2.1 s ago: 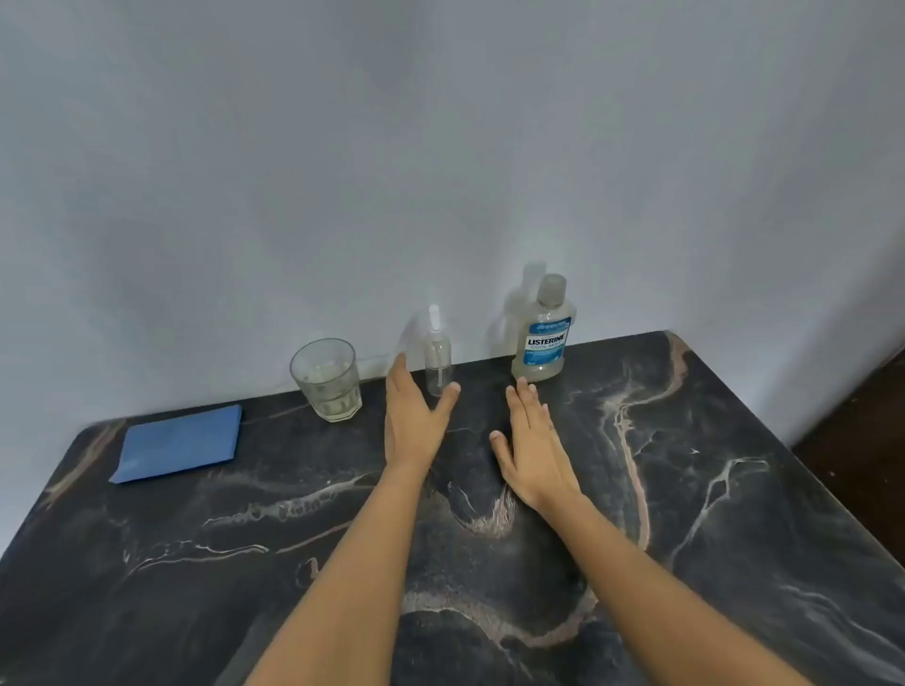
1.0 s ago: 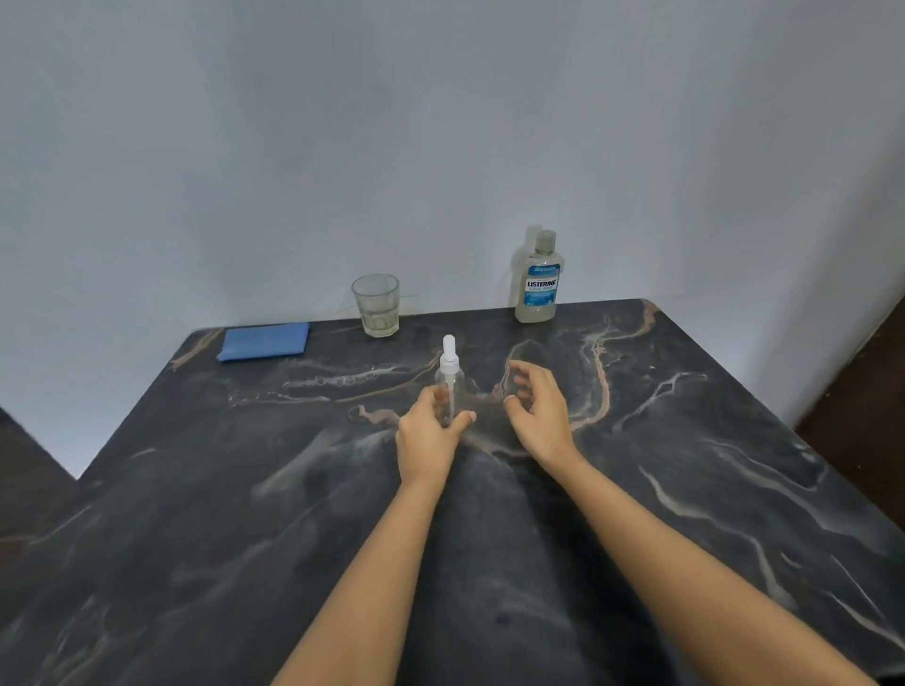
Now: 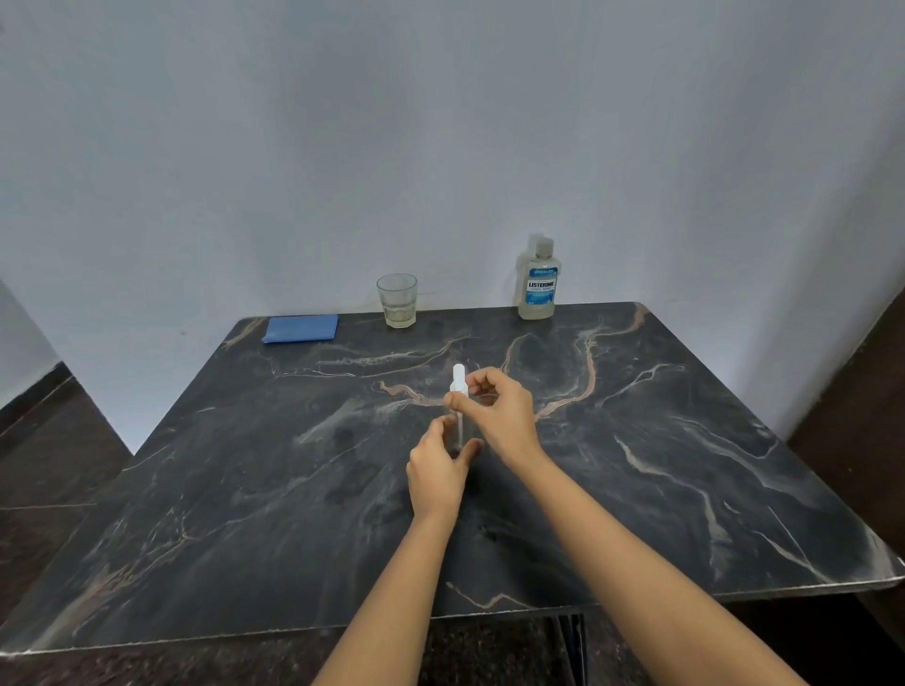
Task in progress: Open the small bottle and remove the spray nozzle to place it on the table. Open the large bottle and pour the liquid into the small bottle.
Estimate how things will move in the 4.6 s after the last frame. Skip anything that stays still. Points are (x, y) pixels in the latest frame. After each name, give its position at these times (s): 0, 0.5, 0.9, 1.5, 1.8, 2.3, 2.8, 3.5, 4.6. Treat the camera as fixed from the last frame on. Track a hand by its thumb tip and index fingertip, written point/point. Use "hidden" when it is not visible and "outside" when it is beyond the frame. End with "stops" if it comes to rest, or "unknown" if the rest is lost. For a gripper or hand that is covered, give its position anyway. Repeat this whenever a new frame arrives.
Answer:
white spray nozzle with tube: (458, 383) (458, 382) (456, 384) (515, 284) (508, 397) (503, 426) (495, 429) (483, 428) (483, 428)
large Listerine bottle: (539, 286) (539, 286) (539, 286) (539, 286) (539, 286) (539, 286) (539, 286) (539, 286) (560, 302)
translucent Listerine bottle cap: (544, 248) (544, 248) (544, 248) (544, 248) (544, 248) (544, 248) (544, 248) (544, 248) (564, 263)
left hand: (478, 440)/(454, 421) (476, 440)/(454, 419) (477, 441)/(454, 420) (479, 440)/(453, 419) (482, 443)/(450, 415) (476, 436)/(422, 410) (464, 441)/(431, 426) (530, 365)/(523, 353) (539, 365)/(510, 353)
right hand: (449, 394)/(461, 387) (464, 393)/(451, 378) (451, 396)/(447, 378) (517, 285)/(514, 279) (505, 396)/(508, 406) (503, 416)/(510, 425) (493, 420)/(510, 429) (557, 359)/(575, 357) (533, 324)/(565, 313)

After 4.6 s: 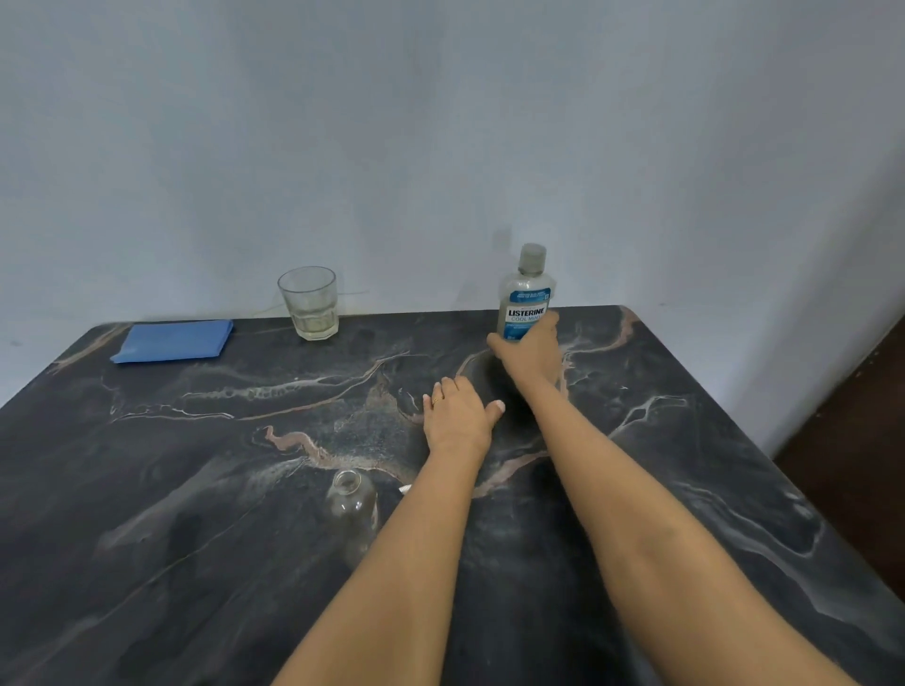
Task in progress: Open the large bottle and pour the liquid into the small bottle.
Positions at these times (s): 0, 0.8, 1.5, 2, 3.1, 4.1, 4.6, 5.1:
large Listerine bottle: (526, 313) (660, 604) (648, 594) (641, 565) (621, 540) (609, 533) (604, 526) (604, 526)
translucent Listerine bottle cap: (532, 259) (659, 467) hidden hidden hidden hidden (653, 447) (698, 559)
left hand: (496, 400)/(459, 380) (551, 579)/(532, 523) (641, 585)/(597, 524) (640, 585)/(618, 532) (628, 562)/(602, 521) (615, 570)/(607, 524) (613, 575)/(600, 519) (615, 591)/(571, 506)
right hand: (491, 340)/(533, 325) (552, 573)/(627, 528) (572, 414)/(676, 474) (613, 406)/(678, 469) (612, 412)/(661, 453) (605, 443)/(627, 445) (623, 464)/(621, 444) (681, 552)/(706, 538)

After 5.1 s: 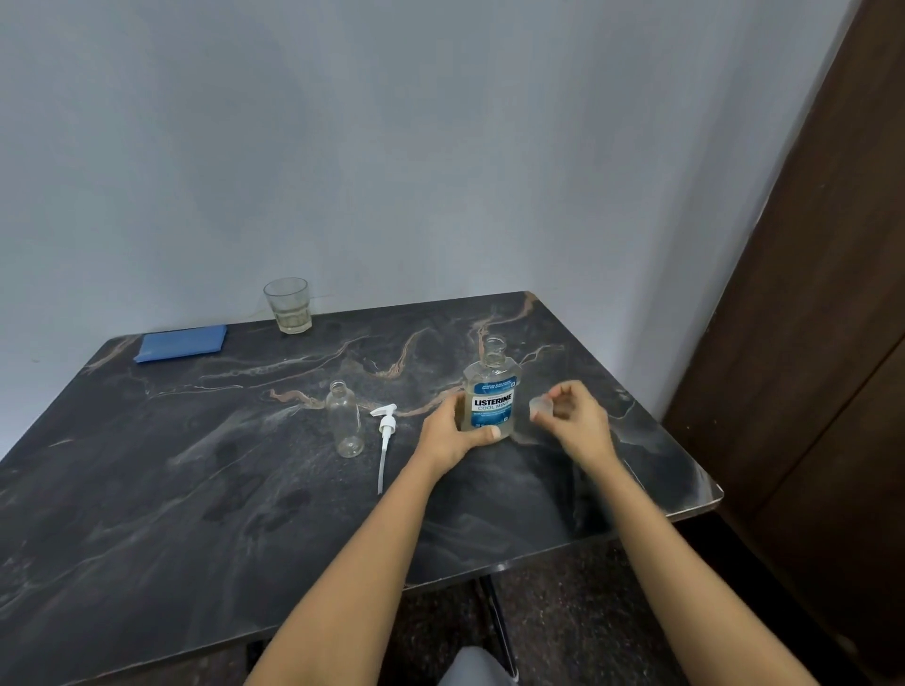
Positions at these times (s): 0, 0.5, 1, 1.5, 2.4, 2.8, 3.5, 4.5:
small clear plastic bottle: (344, 420) (344, 420) (344, 420) (327, 417) stops
large Listerine bottle: (491, 400) (491, 400) (479, 401) (415, 398) (407, 383) (406, 380) (404, 374) (403, 371)
translucent Listerine bottle cap: (542, 410) (538, 428) stops
left hand: (499, 435)/(476, 400) (413, 406)/(373, 381) (363, 431)/(315, 405) (365, 431)/(342, 405) stops
right hand: (534, 409)/(548, 401) (541, 411)/(552, 378) (470, 424)/(482, 389) (425, 414)/(419, 386) (428, 395)/(413, 365) (428, 389)/(411, 356) (429, 379)/(408, 348) (430, 371)/(405, 342)

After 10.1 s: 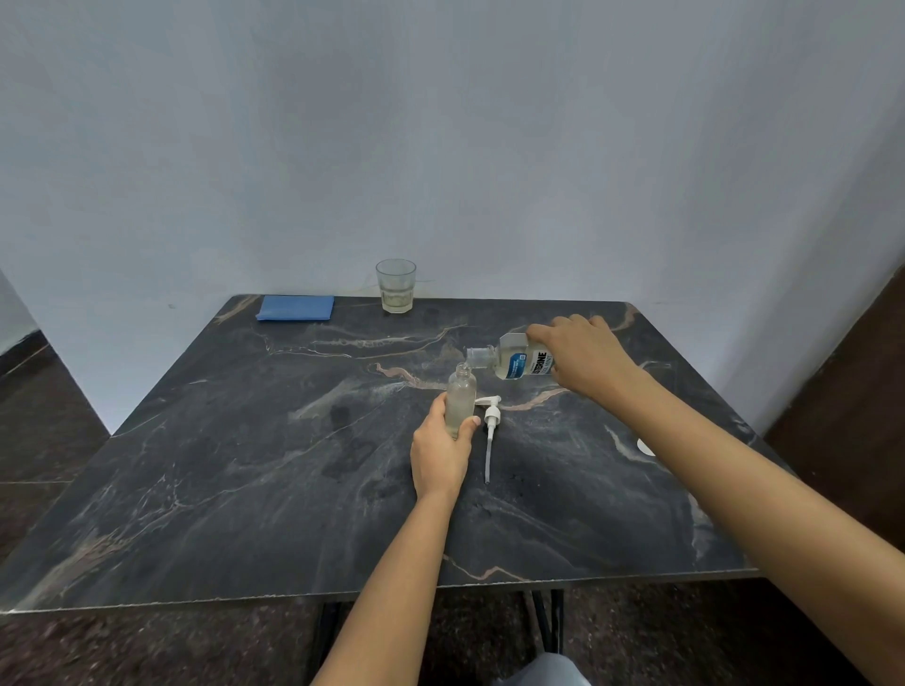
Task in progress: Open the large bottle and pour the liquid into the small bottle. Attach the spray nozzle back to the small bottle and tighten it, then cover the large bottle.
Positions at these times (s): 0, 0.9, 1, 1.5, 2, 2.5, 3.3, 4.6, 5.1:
white spray nozzle with tube: (492, 417) (492, 417) (492, 417) (492, 417) (492, 417) (492, 417) (492, 417) (489, 296) (490, 307)
large Listerine bottle: (526, 358) (525, 357) (526, 357) (526, 355) (525, 356) (528, 381) (569, 385) stops
right hand: (554, 356)/(529, 328) (554, 353)/(527, 325) (553, 353)/(527, 324) (551, 351)/(526, 322) (552, 352)/(527, 324) (540, 399)/(534, 373) (561, 416)/(576, 391) (495, 305)/(493, 289) (494, 317)/(493, 303)

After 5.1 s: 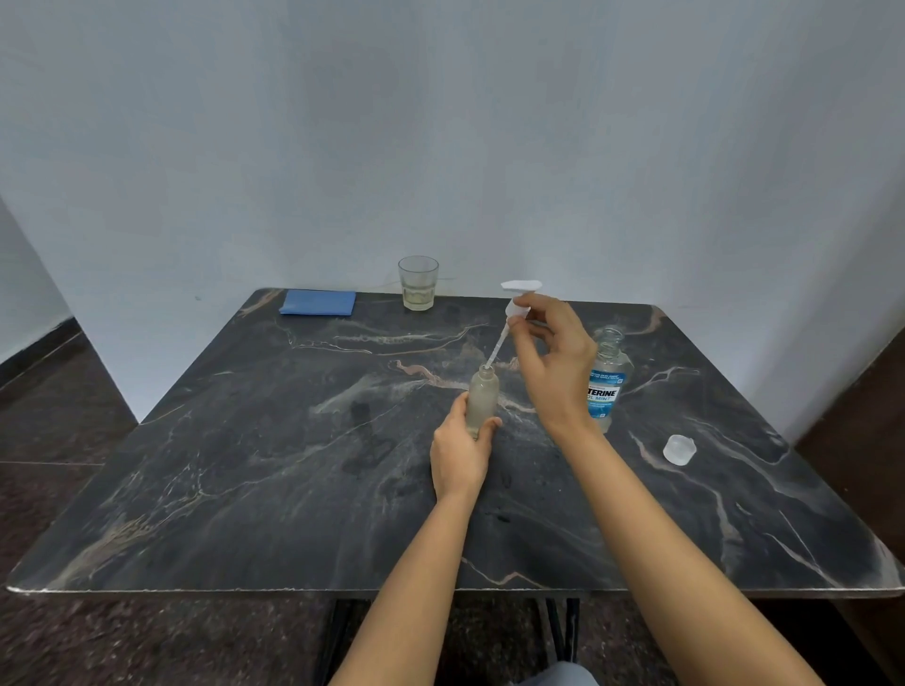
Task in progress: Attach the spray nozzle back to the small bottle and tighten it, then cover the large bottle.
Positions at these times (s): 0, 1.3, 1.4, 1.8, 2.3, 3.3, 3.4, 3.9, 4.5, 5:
white spray nozzle with tube: (518, 307) (489, 358) stops
left hand: (498, 414)/(475, 394) (495, 417)/(473, 393) (496, 417)/(474, 393) (496, 417)/(475, 393) (497, 417)/(477, 395) (496, 415)/(475, 396) (495, 417)/(475, 398) (495, 416)/(475, 396) (490, 419)/(480, 410) (504, 429)/(456, 393)
right hand: (521, 318)/(520, 303) (487, 373)/(496, 350) (490, 373)/(494, 349) (489, 375)/(491, 346) (497, 371)/(488, 349) (482, 373)/(472, 363) (482, 374)/(474, 360) (485, 367)/(468, 359) (488, 364)/(482, 352) (563, 422)/(555, 408)

